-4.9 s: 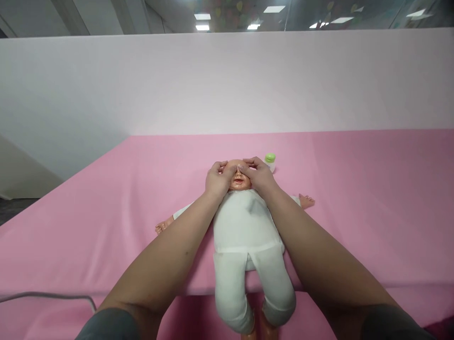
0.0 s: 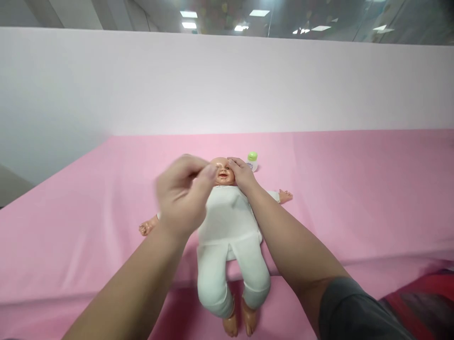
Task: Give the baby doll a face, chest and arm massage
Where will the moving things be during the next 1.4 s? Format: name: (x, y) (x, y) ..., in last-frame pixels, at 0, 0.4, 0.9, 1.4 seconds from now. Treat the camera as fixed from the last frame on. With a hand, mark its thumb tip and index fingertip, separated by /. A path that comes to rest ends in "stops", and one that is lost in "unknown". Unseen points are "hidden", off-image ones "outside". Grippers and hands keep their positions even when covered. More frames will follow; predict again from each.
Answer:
right hand: (229, 161)/(227, 160) (226, 167)/(226, 157) (221, 179)/(231, 157) (229, 176)/(230, 162)

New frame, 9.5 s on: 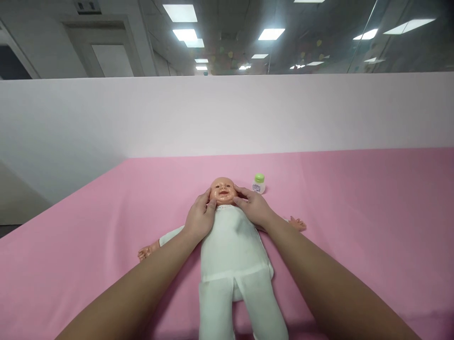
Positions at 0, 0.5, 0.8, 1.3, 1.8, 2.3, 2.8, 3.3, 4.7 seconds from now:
left hand: (214, 198)/(211, 188) (222, 201)/(213, 188) (223, 200)/(213, 188) (216, 199)/(212, 188) (223, 202)/(215, 189) (215, 197)/(212, 187) (223, 201)/(212, 188) (212, 196)/(212, 188) (219, 200)/(212, 187)
right hand: (235, 198)/(234, 186) (230, 203)/(232, 188) (229, 202)/(232, 188) (233, 198)/(233, 186) (226, 205)/(231, 187) (234, 197)/(232, 189) (226, 204)/(234, 194) (236, 193)/(233, 192) (229, 200)/(236, 197)

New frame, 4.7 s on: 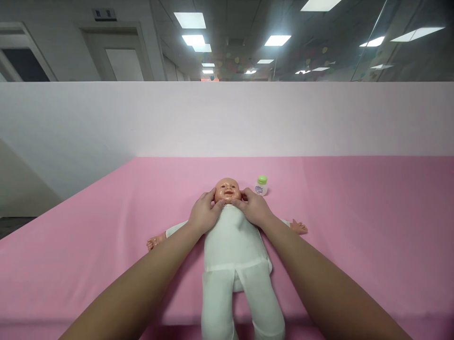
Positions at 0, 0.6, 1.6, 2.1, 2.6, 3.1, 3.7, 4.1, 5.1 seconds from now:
baby doll in white outfit: (233, 241) (228, 226) (229, 228) (234, 233) stops
left hand: (223, 200)/(217, 187) (221, 194)/(219, 184) (188, 206)/(185, 201) unknown
right hand: (233, 200)/(239, 198) (248, 202)/(246, 199) (281, 219)/(275, 205) (261, 192)/(259, 174) (263, 194)/(260, 178) (215, 231)/(210, 202) (211, 249)/(211, 204) (211, 263)/(203, 216) (216, 243)/(213, 200)

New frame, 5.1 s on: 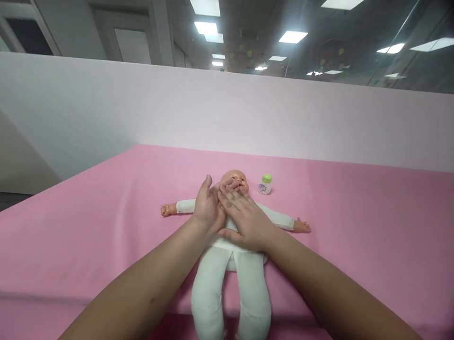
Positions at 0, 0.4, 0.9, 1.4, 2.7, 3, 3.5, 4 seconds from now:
left hand: (211, 174)/(234, 179) (224, 200)/(226, 196) (226, 208)/(230, 202) (245, 264)/(261, 236) (223, 208)/(227, 199) (239, 243)/(252, 232) (235, 218)/(239, 203) (224, 206)/(227, 196)
right hand: (217, 237)/(218, 194) (236, 279)/(219, 229) (244, 225)/(238, 204) (253, 210)/(245, 199) (244, 227)/(240, 202) (254, 211)/(247, 199) (253, 212)/(246, 201) (235, 272)/(220, 227)

